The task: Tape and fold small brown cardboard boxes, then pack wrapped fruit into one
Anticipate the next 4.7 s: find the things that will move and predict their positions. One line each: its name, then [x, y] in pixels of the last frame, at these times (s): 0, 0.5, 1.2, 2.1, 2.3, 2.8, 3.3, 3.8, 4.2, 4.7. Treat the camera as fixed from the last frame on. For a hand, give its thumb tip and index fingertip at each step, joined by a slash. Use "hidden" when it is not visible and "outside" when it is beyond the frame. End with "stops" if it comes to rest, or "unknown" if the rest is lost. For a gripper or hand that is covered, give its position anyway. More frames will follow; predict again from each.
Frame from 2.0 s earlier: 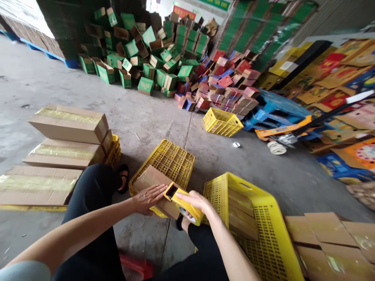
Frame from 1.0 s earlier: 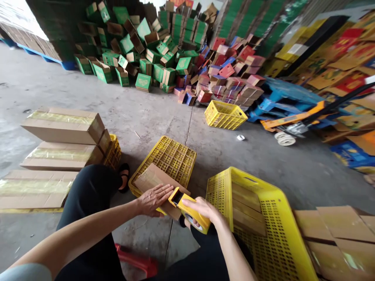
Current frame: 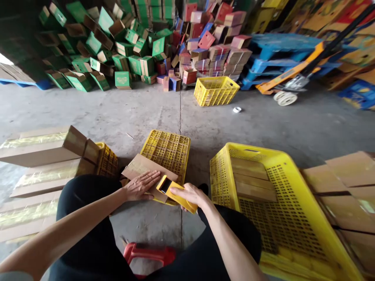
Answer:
yellow tape dispenser: [178, 194] [179, 195] [183, 198] [190, 204] [190, 205] [199, 211] [200, 212] [199, 212] [191, 206] [190, 207]
left hand: [154, 199]/[161, 177] [159, 204]/[164, 179] [160, 209]/[167, 182] [164, 210]/[172, 185] [168, 213]/[175, 186] [168, 212]/[175, 187] [169, 217]/[179, 193] [169, 217]/[179, 193] [142, 167]/[138, 159] [129, 165]/[130, 171]
right hand: [170, 188]/[176, 199] [173, 190]/[179, 200] [176, 192]/[182, 203] [184, 197]/[189, 205] [183, 198]/[189, 206] [193, 206]/[198, 211] [193, 206]/[198, 213] [190, 206]/[196, 216] [180, 202]/[187, 208] [180, 199]/[190, 211]

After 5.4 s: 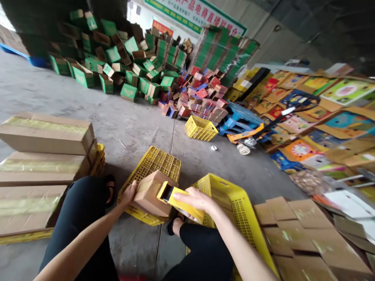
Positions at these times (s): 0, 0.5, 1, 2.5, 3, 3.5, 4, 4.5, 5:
yellow tape dispenser: [180, 202] [176, 193] [180, 197] hidden [195, 218] [193, 217] [199, 225] [200, 227] [199, 229]
small brown cardboard box: [149, 192] [151, 190] [154, 191] [159, 195] [160, 196] stops
right hand: [173, 196]/[183, 206] [170, 182]/[175, 195] [175, 188]/[180, 200] unknown

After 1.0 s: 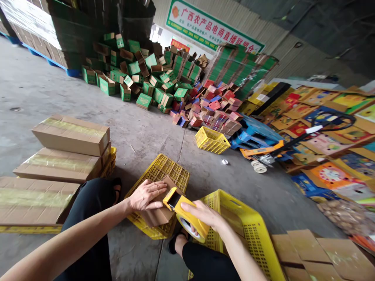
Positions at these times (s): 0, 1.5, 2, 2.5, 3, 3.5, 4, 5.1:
yellow tape dispenser: [186, 214] hidden [201, 242] [199, 240] [205, 250] [207, 253] [205, 255] [195, 234]
small brown cardboard box: [159, 203] [164, 209] [165, 209] [167, 208] [166, 207] [167, 207] [168, 209] [164, 213]
left hand: [162, 206]/[168, 189] [161, 235]/[176, 205] [157, 238]/[176, 210] [164, 245]/[183, 212] [162, 242]/[181, 214] [165, 249]/[186, 216] [170, 249]/[187, 215] [148, 192]/[158, 202]

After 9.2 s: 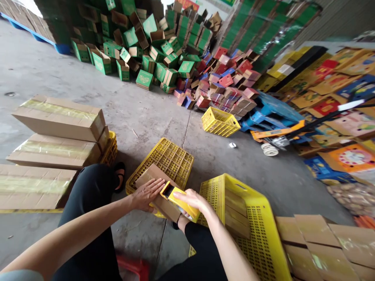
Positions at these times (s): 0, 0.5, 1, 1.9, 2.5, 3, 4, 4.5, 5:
yellow tape dispenser: [180, 201] [185, 206] [186, 206] [191, 214] [196, 217] [196, 219] [204, 227] [209, 232] [203, 229]
left hand: [158, 212]/[167, 185] [158, 214]/[166, 186] [162, 217]/[171, 189] [161, 222]/[175, 196] [161, 219]/[175, 196] [164, 227]/[180, 202] [166, 234]/[184, 210] [168, 232]/[183, 210] [166, 232]/[182, 214]
right hand: [175, 194]/[180, 204] [181, 200]/[187, 207] [180, 199]/[186, 210] [187, 206]/[191, 214] [191, 211]/[195, 218] [191, 211]/[193, 221] [198, 220]/[203, 229] [204, 226]/[206, 233] unknown

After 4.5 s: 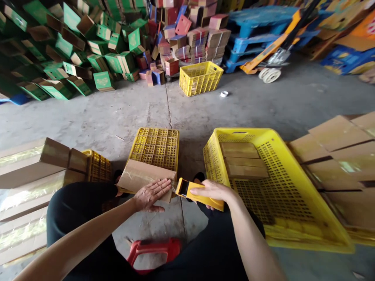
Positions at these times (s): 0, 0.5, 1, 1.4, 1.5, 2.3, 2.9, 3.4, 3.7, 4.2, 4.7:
yellow tape dispenser: [199, 194] [192, 194] [184, 194] [179, 194] [171, 192] [133, 177] [136, 181] [136, 181] [136, 183] stops
small brown cardboard box: [146, 180] [147, 181] [143, 182] [138, 184] [135, 185] [112, 194] [115, 192] [111, 195] [117, 191] [113, 189] [113, 187]
left hand: [165, 211]/[171, 186] [162, 212]/[171, 189] [120, 168]/[126, 174] unknown

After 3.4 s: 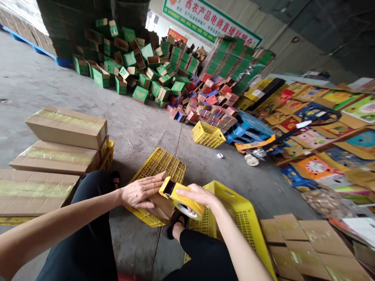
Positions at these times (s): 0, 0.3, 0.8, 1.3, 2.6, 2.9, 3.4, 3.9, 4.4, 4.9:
yellow tape dispenser: [182, 198] [184, 200] [182, 202] [180, 201] [185, 215] [192, 218] [193, 220] [194, 216] [199, 223] [197, 226]
small brown cardboard box: [159, 200] [160, 198] [158, 195] [159, 194] [160, 204] [161, 201] [163, 202] [166, 197] stops
left hand: [153, 208]/[165, 185] [153, 207]/[165, 186] [149, 206]/[161, 184] [152, 212]/[166, 184] [151, 227]/[170, 196] [152, 223]/[171, 193] [148, 228]/[171, 202] [160, 227]/[179, 198] [160, 226]/[178, 199] [166, 231]/[184, 203]
right hand: [176, 190]/[181, 200] [178, 193]/[183, 203] [176, 195]/[182, 204] [177, 194]/[182, 203] [180, 208]/[185, 215] [188, 210]/[190, 219] [189, 213]/[192, 219] [193, 211]/[192, 218] [199, 217]/[196, 225] [197, 219]/[193, 227]

